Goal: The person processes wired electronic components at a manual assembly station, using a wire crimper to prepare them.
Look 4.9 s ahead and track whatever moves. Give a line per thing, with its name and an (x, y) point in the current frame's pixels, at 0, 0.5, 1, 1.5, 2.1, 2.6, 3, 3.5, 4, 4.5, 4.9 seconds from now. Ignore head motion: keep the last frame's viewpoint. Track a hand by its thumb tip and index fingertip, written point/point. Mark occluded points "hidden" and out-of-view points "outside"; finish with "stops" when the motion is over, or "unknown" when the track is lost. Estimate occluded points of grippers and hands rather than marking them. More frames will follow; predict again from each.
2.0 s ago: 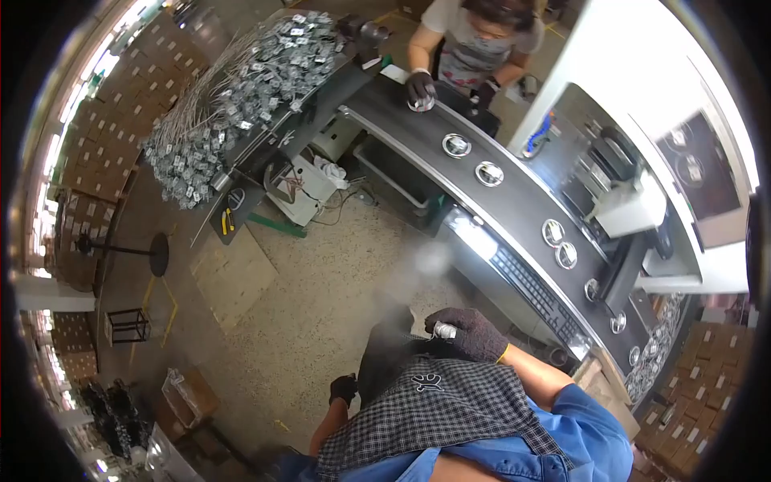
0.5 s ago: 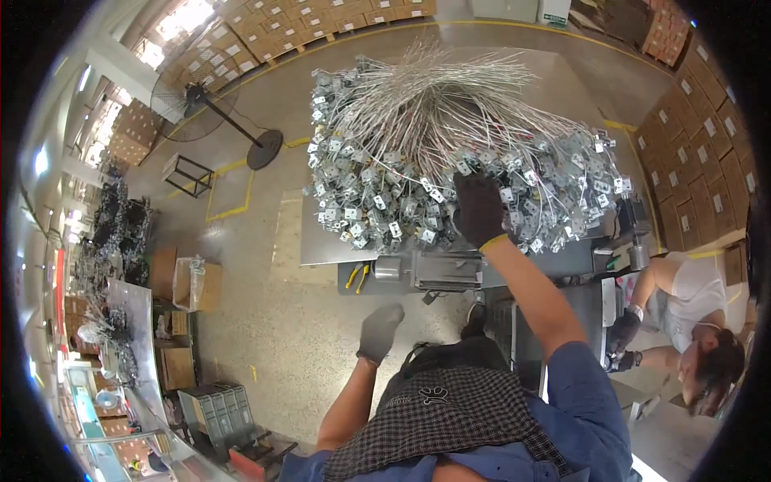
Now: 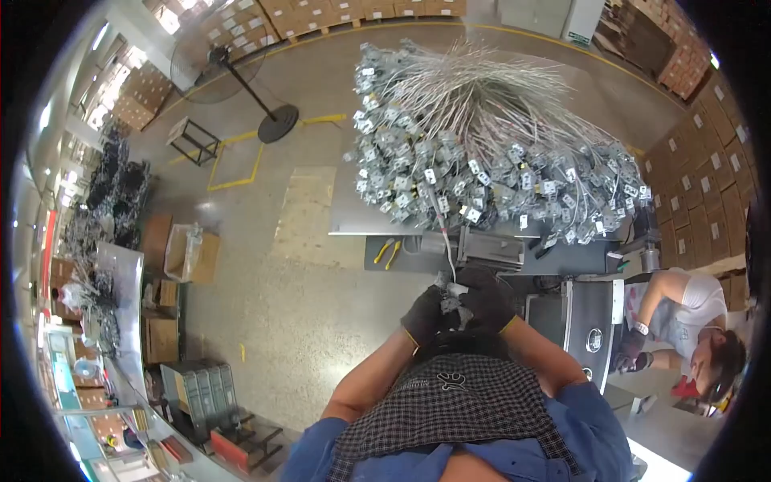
metal thermostat with wire lead: (453, 295) (426, 329) (418, 339) (386, 415) (422, 339) (423, 274) (418, 276) (443, 301) (458, 292) (508, 302) (587, 296)
left hand: (443, 276)/(458, 287) (433, 327)/(436, 326) (423, 339)/(428, 334) (385, 422)/(388, 418) (427, 339)/(428, 330) (429, 281)/(434, 277) (421, 280)/(425, 273) (447, 311)/(436, 279) (446, 306)/(434, 279) (461, 311)/(464, 301) (443, 268)/(442, 255)
right hand: (457, 288)/(452, 282) (423, 283)/(422, 282) (427, 286)/(419, 293) (426, 264)/(421, 270) (443, 280)/(438, 281) (429, 257)/(427, 217) (431, 265)/(435, 225) (443, 273)/(427, 281) (446, 303)/(441, 295) (507, 308)/(506, 293) (595, 303)/(599, 298)

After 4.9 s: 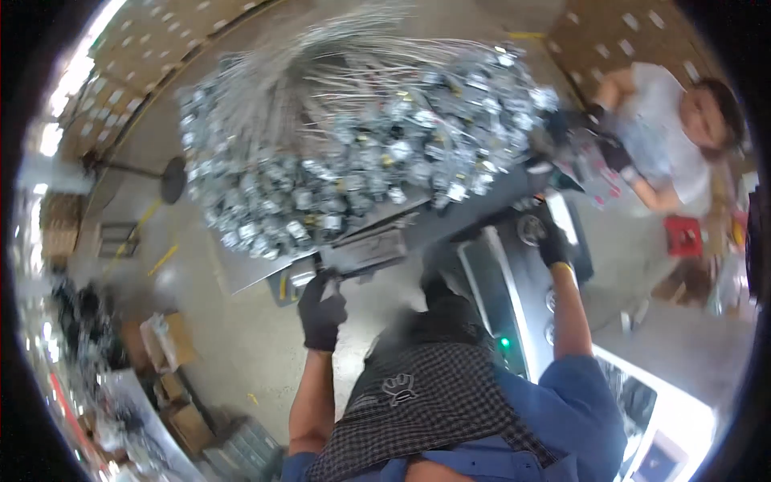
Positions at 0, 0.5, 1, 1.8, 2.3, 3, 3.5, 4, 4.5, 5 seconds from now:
metal thermostat with wire lead: (530, 229) (547, 277) (547, 277) (547, 277) (547, 277) hidden hidden hidden hidden hidden
metal thermostat with wire lead: hidden (290, 195) (329, 327) (333, 390) (362, 443) (303, 304) (324, 338) (325, 342) (383, 300) (539, 231)
left hand: (335, 288)/(330, 273) (326, 198)/(308, 187) (334, 319)/(348, 297) (362, 382)/(363, 371) (387, 437)/(387, 434) (332, 292)/(333, 285) (344, 337)/(318, 314) (348, 334)/(335, 324) (359, 283)/(347, 264) (314, 222)/(301, 208)
right hand: (542, 234)/(546, 225) (408, 263)/(404, 247) (354, 258)/(344, 257) (323, 301)/(322, 309) (332, 319)/(331, 329) (321, 276)/(303, 259) (345, 312)/(330, 293) (345, 333)/(341, 322) (398, 293)/(392, 271) (545, 235)/(545, 224)

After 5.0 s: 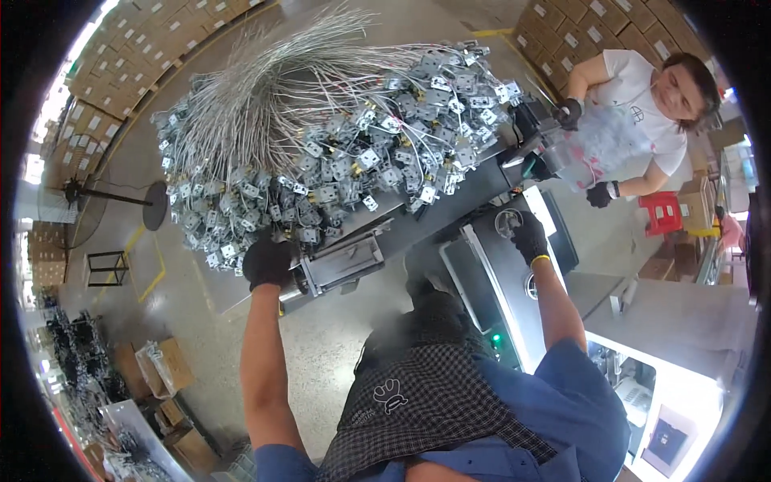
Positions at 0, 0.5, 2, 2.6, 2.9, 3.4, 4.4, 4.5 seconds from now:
metal thermostat with wire lead: (508, 223) (509, 251) (509, 251) (509, 251) hidden hidden hidden hidden
metal thermostat with wire lead: (276, 237) (326, 319) (364, 410) (361, 401) (383, 432) (369, 384) (350, 326) (351, 329)
left hand: (285, 243)/(272, 230) (304, 336)/(310, 309) (353, 428)/(341, 407) (353, 406)/(344, 401) (386, 433)/(381, 429) (368, 385)/(365, 381) (339, 362)/(310, 342) (343, 366)/(317, 346)
right hand: (516, 226)/(515, 215) (437, 279)/(427, 267) (306, 382)/(291, 375) (309, 368)/(315, 375) (294, 326)/(298, 335) (314, 323)/(315, 329) (313, 327)/(306, 329) (312, 330)/(307, 333)

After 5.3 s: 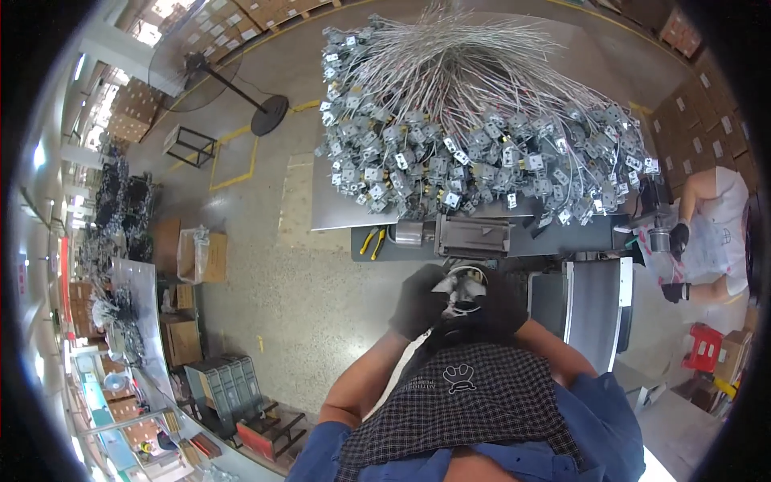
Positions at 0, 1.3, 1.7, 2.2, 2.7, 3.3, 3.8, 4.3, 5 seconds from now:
metal thermostat with wire lead: (464, 289) (599, 334) (599, 334) (599, 334) hidden hidden hidden hidden hidden
metal thermostat with wire lead: hidden (421, 324) (397, 371) (382, 410) (412, 333) (385, 268) (411, 307) (414, 300) (559, 271)
left hand: (449, 280)/(447, 275) (419, 332)/(424, 322) (403, 382)/(407, 368) (392, 418)/(391, 409) (421, 339)/(419, 326) (395, 265)/(395, 256) (425, 312)/(408, 284) (409, 311)/(407, 286) (397, 204)/(376, 183)
right hand: (466, 287)/(462, 271) (442, 316)/(432, 297) (393, 294)/(391, 288) (410, 275)/(401, 282) (417, 280)/(415, 279) (400, 246)/(396, 207) (412, 284)/(405, 271) (416, 302)/(410, 290) (552, 277)/(555, 265)

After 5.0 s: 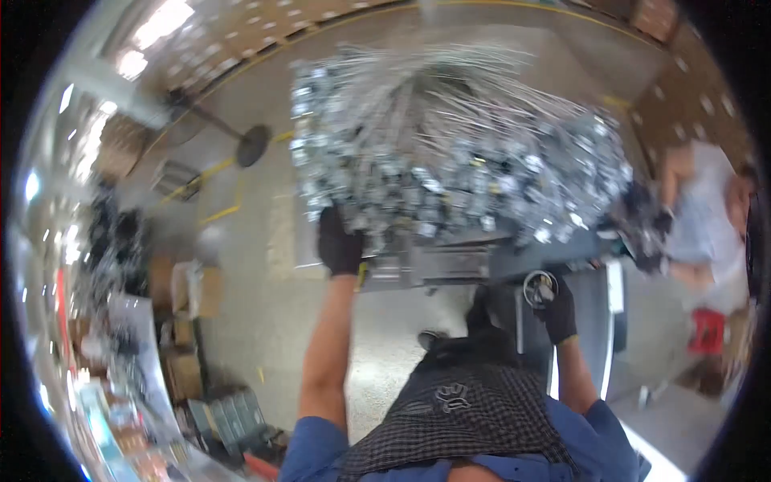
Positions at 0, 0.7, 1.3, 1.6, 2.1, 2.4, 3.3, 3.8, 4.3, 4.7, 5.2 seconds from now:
metal thermostat with wire lead: (540, 288) (589, 296) (589, 296) (589, 296) hidden hidden hidden hidden hidden hidden hidden
metal thermostat with wire lead: (346, 217) (375, 301) (374, 415) (370, 438) (375, 420) (376, 427) (370, 433) (369, 432) (375, 425) (372, 404) (370, 293)
left hand: (374, 234)/(352, 215) (352, 292)/(363, 287) (391, 409)/(393, 409) (389, 429)/(392, 427) (393, 423)/(394, 420) (396, 431)/(397, 427) (394, 432)/(396, 427) (393, 433)/(395, 427) (392, 437)/(395, 431) (394, 404)/(397, 398) (391, 292)/(394, 281)
right hand: (535, 293)/(537, 281) (522, 313)/(524, 299) (385, 291)/(379, 299) (392, 305)/(385, 316) (392, 318)/(388, 326) (387, 298)/(380, 297) (388, 309)/(375, 304) (379, 312)/(365, 304) (383, 302)/(379, 303) (388, 304)/(385, 312) (390, 273)/(384, 251)

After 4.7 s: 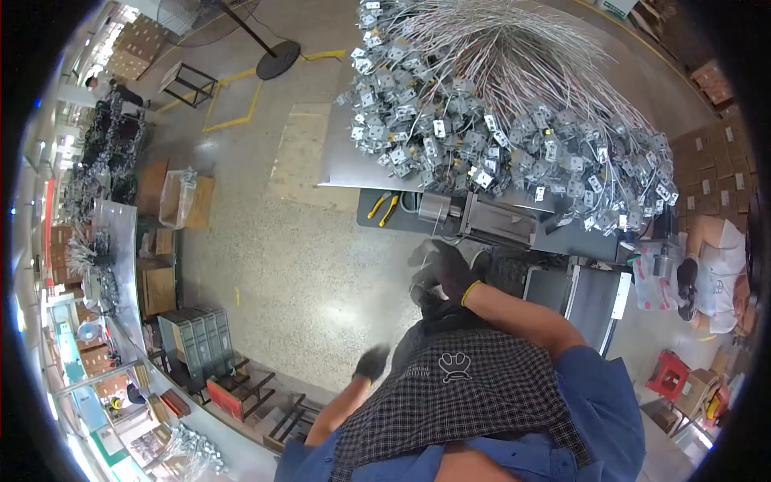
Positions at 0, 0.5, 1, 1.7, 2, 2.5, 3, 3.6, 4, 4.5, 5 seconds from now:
metal thermostat with wire lead: (384, 349) (442, 230) (437, 296) (445, 300) (455, 264) (512, 270) (610, 293) (602, 340) hidden hidden hidden
metal thermostat with wire lead: hidden hidden hidden hidden hidden hidden (404, 155) (425, 265) (416, 304) (377, 348) (373, 368)
left hand: (389, 350)/(393, 345) (432, 234)/(436, 225) (434, 282)/(428, 251) (453, 295)/(444, 267) (426, 267)/(423, 248) (455, 260)/(461, 243) (411, 164)/(397, 142) (437, 264)/(438, 254) (427, 311)/(423, 288) (386, 351)/(384, 341) (379, 368)/(382, 362)
right hand: (432, 247)/(423, 254) (449, 215)/(449, 191) (434, 245)/(437, 209) (442, 272)/(427, 269) (446, 267)/(441, 256) (495, 273)/(490, 258) (603, 300)/(606, 293) (493, 283)/(491, 264) (433, 257)/(422, 243) (437, 234)/(429, 240) (439, 249)/(430, 259)

